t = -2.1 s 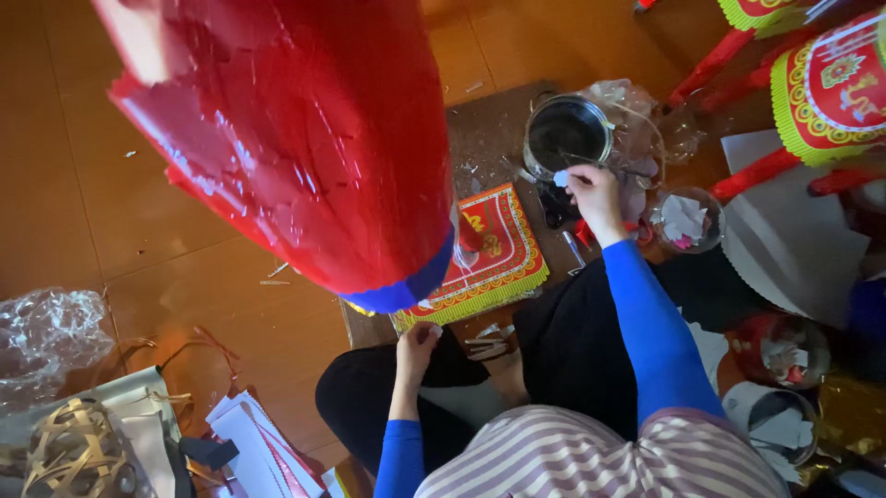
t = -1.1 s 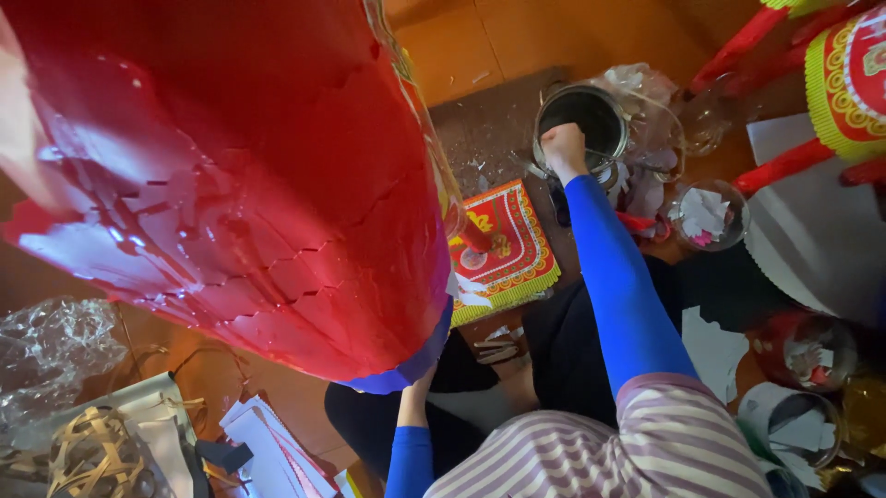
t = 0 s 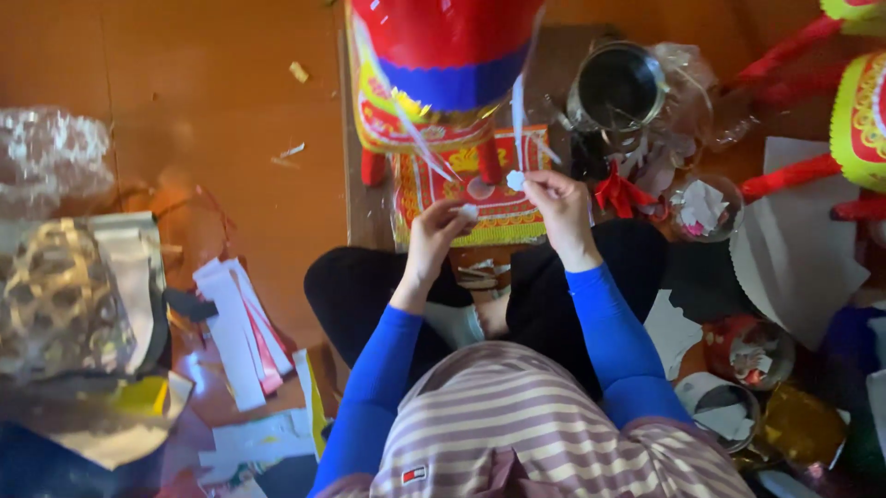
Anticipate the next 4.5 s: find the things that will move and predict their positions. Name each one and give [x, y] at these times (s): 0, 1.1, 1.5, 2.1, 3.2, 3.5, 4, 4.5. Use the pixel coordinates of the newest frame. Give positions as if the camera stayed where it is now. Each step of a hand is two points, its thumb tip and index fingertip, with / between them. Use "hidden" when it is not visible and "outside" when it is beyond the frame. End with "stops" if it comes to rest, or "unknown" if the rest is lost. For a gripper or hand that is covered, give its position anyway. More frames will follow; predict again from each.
small gold paper rosette with white back: [516, 180] [477, 211] [496, 171] [555, 43] [494, 26] [494, 24] [493, 33] [474, 29]
small gold paper rosette with white back: [468, 213] hidden hidden [289, 87] hidden hidden hidden hidden
left hand: [468, 218]/[467, 199] [477, 217]/[476, 204] [474, 214]/[470, 206] [299, 110]/[272, 84] [342, 119]/[304, 44] [386, 142]/[316, 49] [330, 149]/[289, 44] [433, 154]/[359, 74]
right hand: [523, 184]/[523, 175] [495, 213]/[484, 214] [491, 220]/[479, 218] [564, 46]/[575, 19] [517, 44]/[510, 24] [499, 44]/[504, 22] [512, 40]/[519, 15] [477, 117]/[476, 97]

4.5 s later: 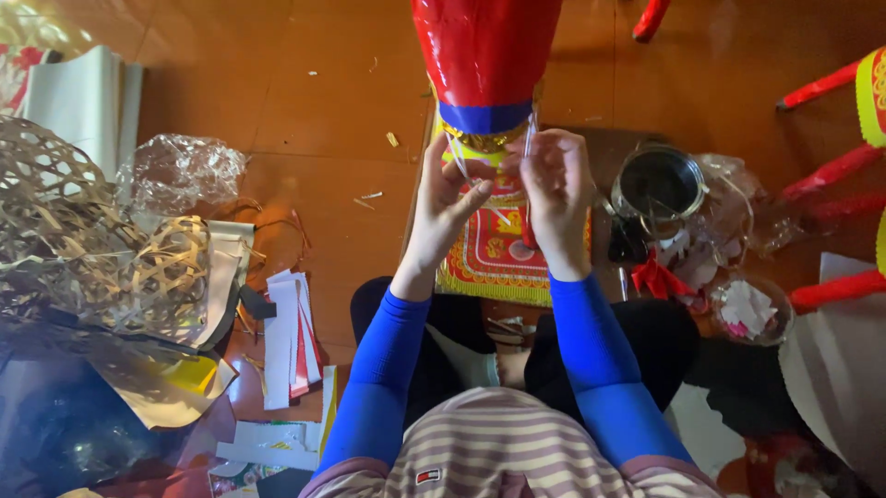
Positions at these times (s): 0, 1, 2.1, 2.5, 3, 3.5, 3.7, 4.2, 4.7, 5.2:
small gold paper rosette with white back: [533, 96] [510, 92] [510, 92] [510, 92] [510, 92] [510, 92] [510, 92] hidden hidden hidden
white feather-edged paper cutout: hidden hidden hidden [691, 232] [691, 232] [731, 237] [749, 239] [529, 244] [517, 256] [525, 239]
left hand: [492, 186]/[449, 126] [479, 303]/[482, 299] [498, 281]/[498, 284] [492, 265]/[496, 253] [423, 265]/[423, 264] [418, 261]/[415, 268] [420, 259]/[419, 259] [523, 270]/[524, 235] [530, 265]/[520, 253] [512, 252]/[509, 233]
right hand: [528, 156]/[530, 143] [720, 252]/[710, 258] [720, 229]/[723, 238] [579, 250]/[583, 251] [686, 250]/[691, 254] [667, 242]/[680, 231] [741, 254]/[742, 253] [534, 257]/[533, 261] [525, 251]/[529, 252] [547, 218]/[551, 214]

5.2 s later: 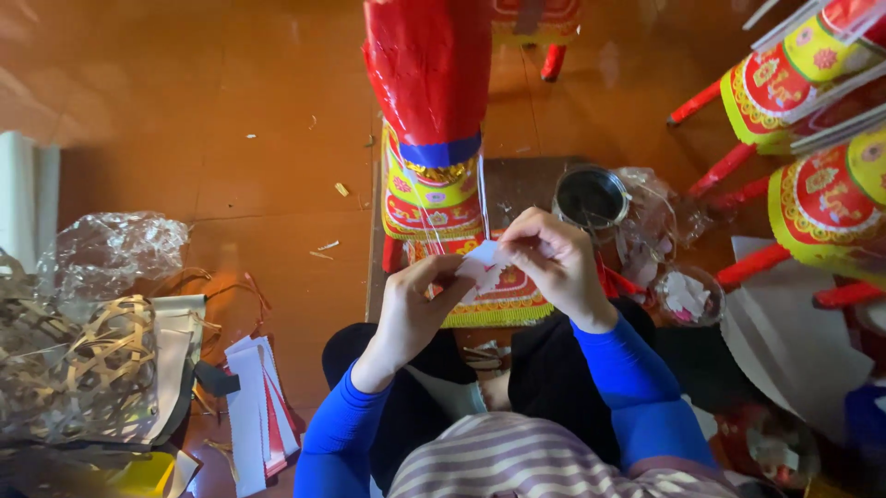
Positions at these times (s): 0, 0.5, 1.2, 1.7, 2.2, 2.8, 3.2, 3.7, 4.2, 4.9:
white feather-edged paper cutout: [482, 267] [449, 178] [428, 44] [427, 44] [426, 53] [402, 85] stops
left hand: [472, 281]/[467, 265] [421, 197]/[399, 179] [401, 72]/[398, 10] [408, 66]/[394, 8] [376, 66]/[386, 27] [391, 178]/[391, 116] [347, 180]/[351, 137] [380, 187]/[378, 138] [378, 185]/[373, 131] [452, 334]/[455, 327]
right hand: [497, 246]/[500, 242] [469, 170]/[482, 159] [438, 36]/outside [436, 32]/outside outside [499, 123]/[462, 108] [506, 96]/[485, 84] [479, 150]/[458, 127] [480, 158]/[467, 126] [663, 299]/[664, 306]

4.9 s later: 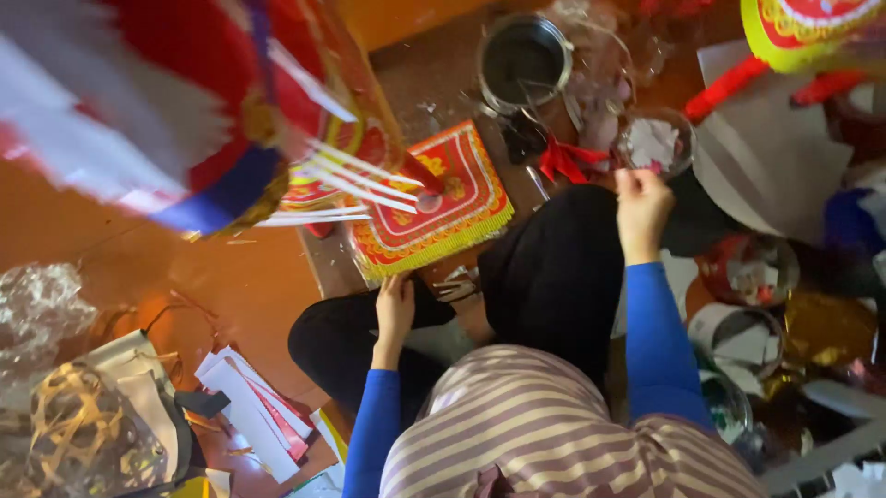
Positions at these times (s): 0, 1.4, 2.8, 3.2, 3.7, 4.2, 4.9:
right hand: [622, 170]/[624, 178] [508, 150]/[513, 127] [547, 83]/[555, 94] [548, 90]/[546, 93] [558, 126]/[574, 102] [536, 132]/[530, 110] [625, 151]/[633, 128]

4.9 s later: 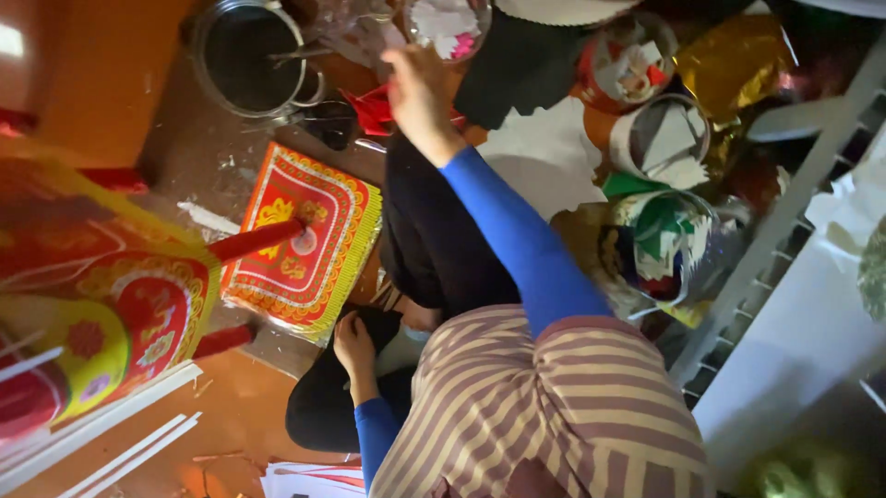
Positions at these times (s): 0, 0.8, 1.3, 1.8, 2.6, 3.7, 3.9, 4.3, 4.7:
right hand: [404, 78]/[385, 57] [652, 120]/[657, 122] [677, 110]/[674, 113] [661, 134]/[652, 133] [678, 144]/[671, 132] [679, 129]/[674, 130] [662, 141]/[658, 134] [673, 125]/[667, 128] [658, 138]/[665, 132]

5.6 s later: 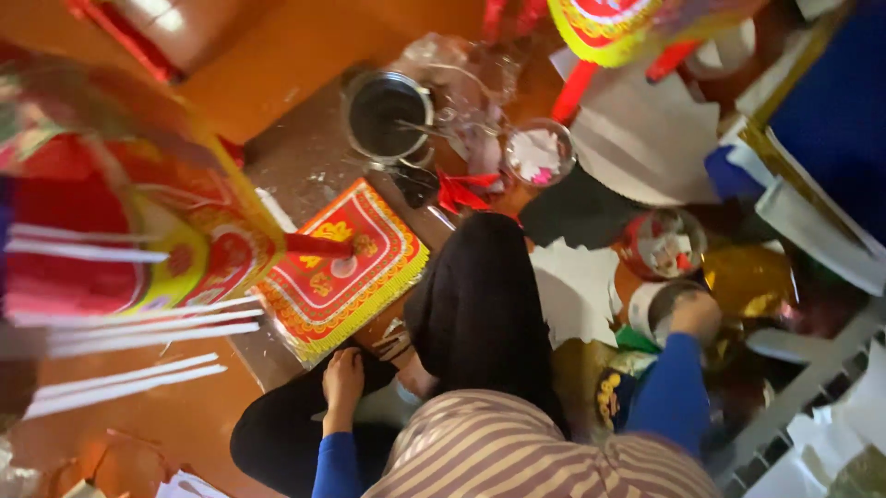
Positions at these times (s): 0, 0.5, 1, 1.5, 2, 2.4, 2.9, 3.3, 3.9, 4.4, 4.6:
small pointed white paper cutout: hidden [679, 273] [426, 344] hidden hidden hidden [396, 334] [399, 337] [398, 339] [396, 343] [394, 344]
left hand: [358, 352]/[359, 345] [360, 344]/[363, 337] [438, 359]/[435, 337] [406, 340]/[402, 335] [406, 328]/[394, 334] [403, 330]/[400, 326] [392, 326]/[397, 319] [393, 327]/[399, 320] [391, 331]/[399, 324] stops
right hand: [691, 297]/[690, 293] [685, 272]/[690, 267] [418, 347]/[404, 299] [594, 274]/[592, 277] [665, 299]/[664, 292] [695, 310]/[687, 313] [684, 304]/[684, 295] [690, 313]/[678, 301] [686, 293]/[683, 293] [686, 292]/[696, 281] [692, 293]/[695, 290]

